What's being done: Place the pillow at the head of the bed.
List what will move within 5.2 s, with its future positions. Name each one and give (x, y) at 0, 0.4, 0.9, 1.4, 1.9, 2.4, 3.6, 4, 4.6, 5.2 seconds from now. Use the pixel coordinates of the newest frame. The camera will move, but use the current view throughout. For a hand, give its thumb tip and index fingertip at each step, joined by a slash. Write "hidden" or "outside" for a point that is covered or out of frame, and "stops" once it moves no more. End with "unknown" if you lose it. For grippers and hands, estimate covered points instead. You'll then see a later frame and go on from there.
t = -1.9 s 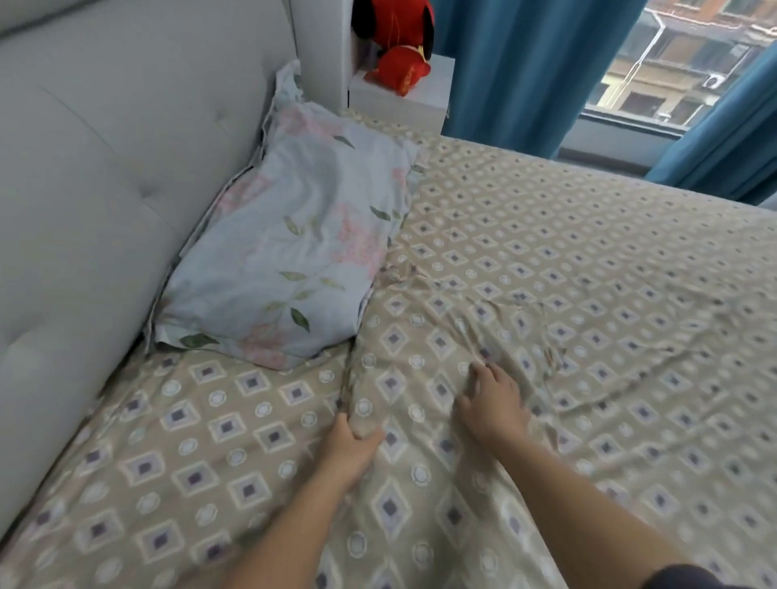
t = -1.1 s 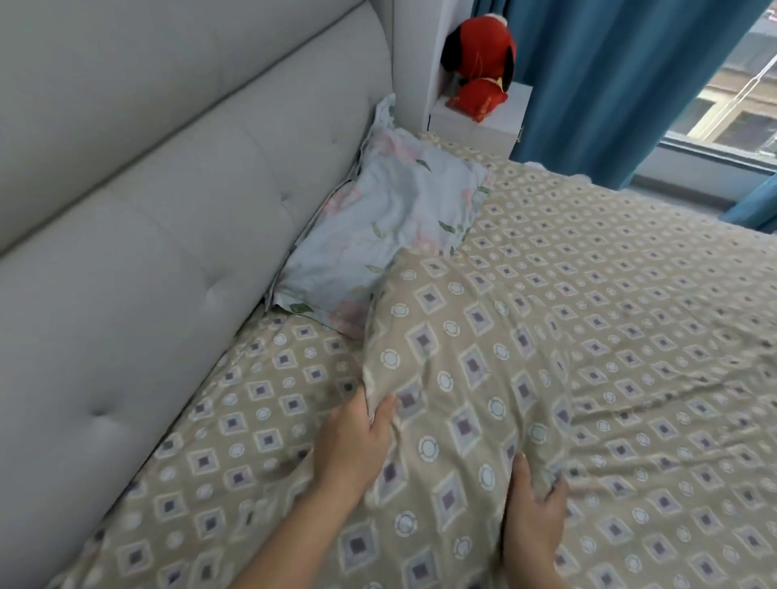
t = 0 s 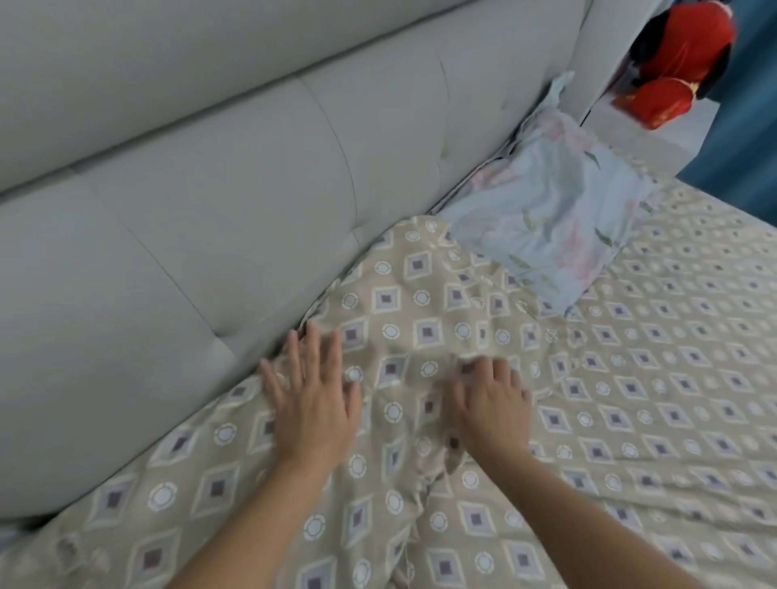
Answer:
beige diamond-patterned pillow: (346, 413) (345, 421) (346, 426) (346, 458) stops
left hand: (352, 377)/(328, 333) (344, 413)/(320, 372) (276, 476)/(236, 447) (316, 448)/(289, 416) (336, 422)/(317, 388) (406, 424)/(365, 373) unknown
right hand: (459, 370)/(468, 363) (402, 356)/(405, 316) (394, 387)/(384, 348) (380, 376)/(369, 338) (388, 384)/(378, 347) (507, 435)/(478, 373) unknown

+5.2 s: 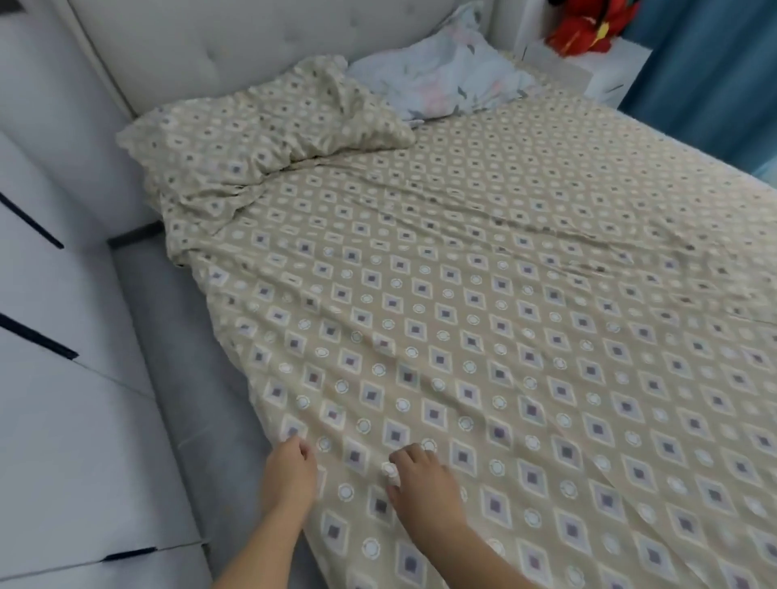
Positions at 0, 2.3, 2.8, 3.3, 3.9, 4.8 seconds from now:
beige diamond-patterned bed sheet: (534, 285) (457, 296) (469, 280) (506, 306) (561, 343) (598, 388)
left hand: (302, 450)/(311, 460) (188, 504)/(198, 514) unknown
right hand: (393, 475)/(392, 455) (285, 559)/(291, 559) (203, 561)/(211, 551) outside outside outside

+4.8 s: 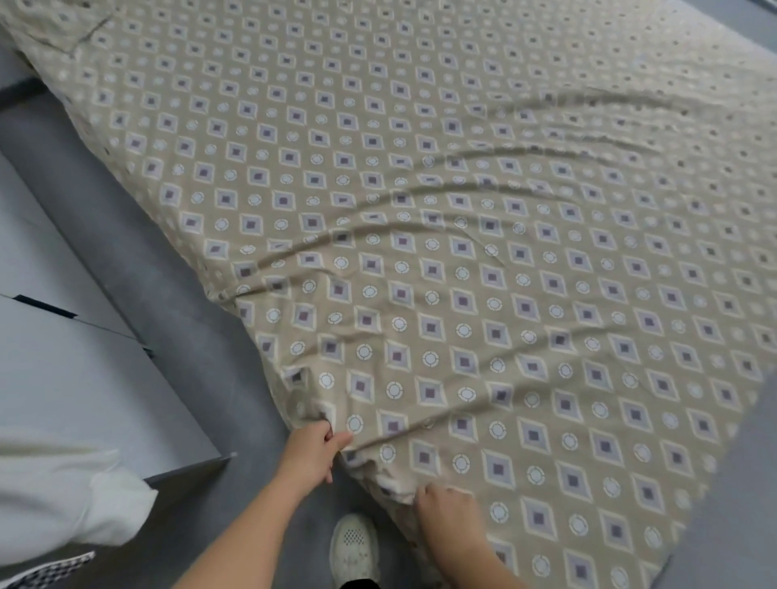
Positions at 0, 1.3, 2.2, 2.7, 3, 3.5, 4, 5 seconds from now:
beige diamond-patterned bed sheet: (449, 146) (500, 233) (524, 303) (527, 284) (555, 314) (569, 270) (444, 120) (444, 120)
left hand: (349, 434)/(327, 451) outside/(465, 569) outside outside (586, 578)/(575, 582) (584, 567)/(600, 509) outside outside
right hand: (436, 566)/(433, 531) outside outside outside (644, 577)/(646, 570) (647, 576)/(659, 572) outside outside

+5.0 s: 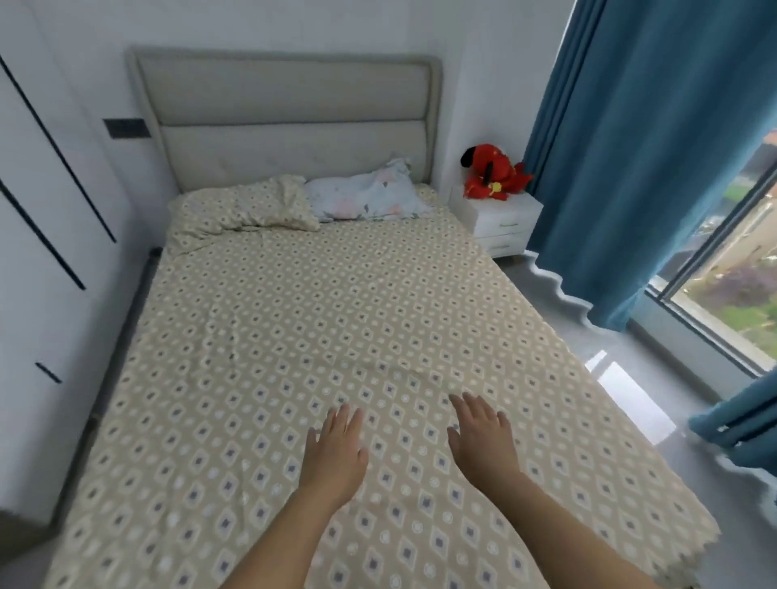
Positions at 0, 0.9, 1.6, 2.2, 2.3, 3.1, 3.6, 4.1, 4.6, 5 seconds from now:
beige diamond-patterned bed sheet: (346, 346) (346, 346) (344, 318) (338, 313) (337, 314) (339, 313) (340, 354) (336, 405) (339, 408) (356, 412)
left hand: (362, 440)/(357, 402) (327, 359)/(323, 342) (354, 386)/(354, 367) (350, 385)/(346, 367) (356, 376)/(353, 359) (360, 432)/(350, 425) (368, 562)/(364, 507) outside/(367, 584) outside outside
right hand: (451, 421)/(454, 388) (349, 366)/(349, 349) (369, 379)/(358, 369) (368, 377)/(372, 359) (366, 373)/(369, 355) (374, 436)/(374, 424) (396, 561)/(375, 529) (414, 585)/(400, 565) outside outside

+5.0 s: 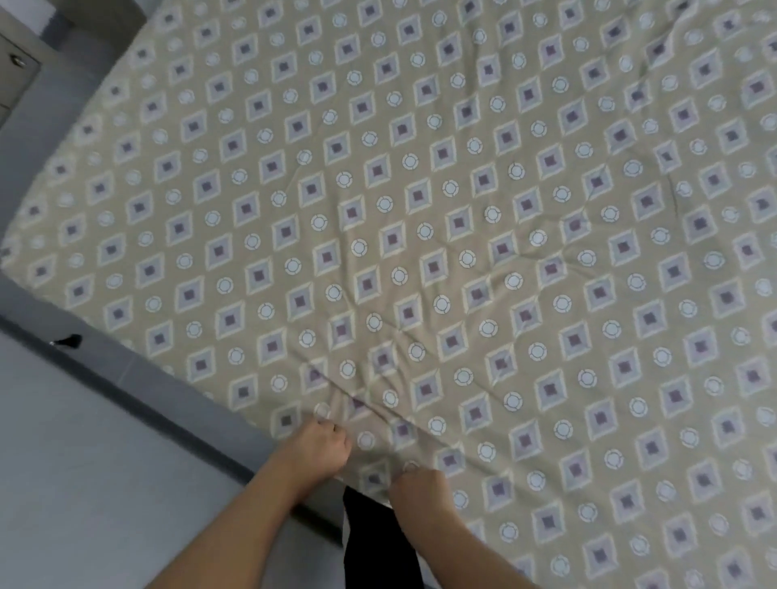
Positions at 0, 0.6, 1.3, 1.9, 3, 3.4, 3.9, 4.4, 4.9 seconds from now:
beige diamond-patterned bed sheet: (510, 182) (465, 234) (509, 79) stops
left hand: (286, 492)/(311, 471) (309, 497)/(318, 491) (313, 462)/(300, 437) outside unknown
right hand: (409, 483)/(404, 477) (412, 503)/(404, 501) (402, 492)/(393, 453) outside unknown

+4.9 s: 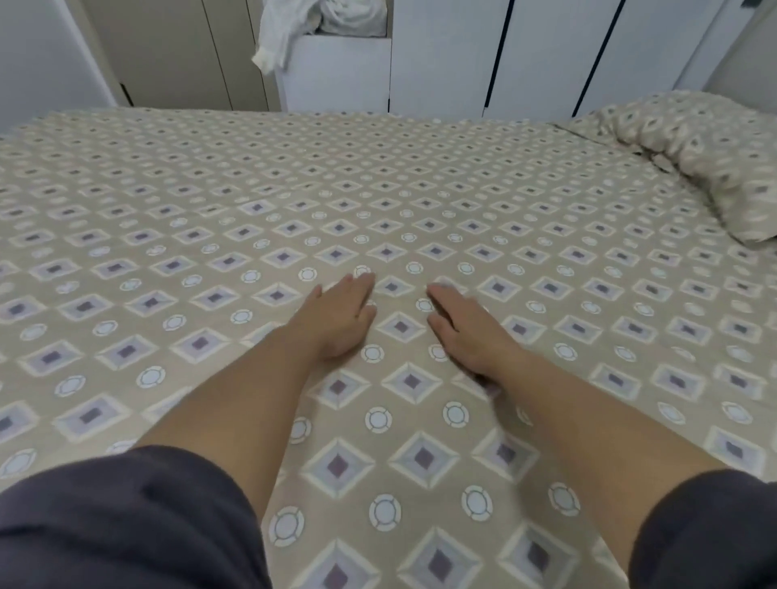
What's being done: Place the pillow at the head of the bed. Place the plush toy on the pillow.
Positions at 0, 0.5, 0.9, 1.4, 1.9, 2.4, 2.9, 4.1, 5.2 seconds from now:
left hand: (371, 302)/(374, 272) (349, 444)/(367, 384) outside unknown
right hand: (431, 311)/(428, 286) (402, 425)/(376, 388) outside outside unknown

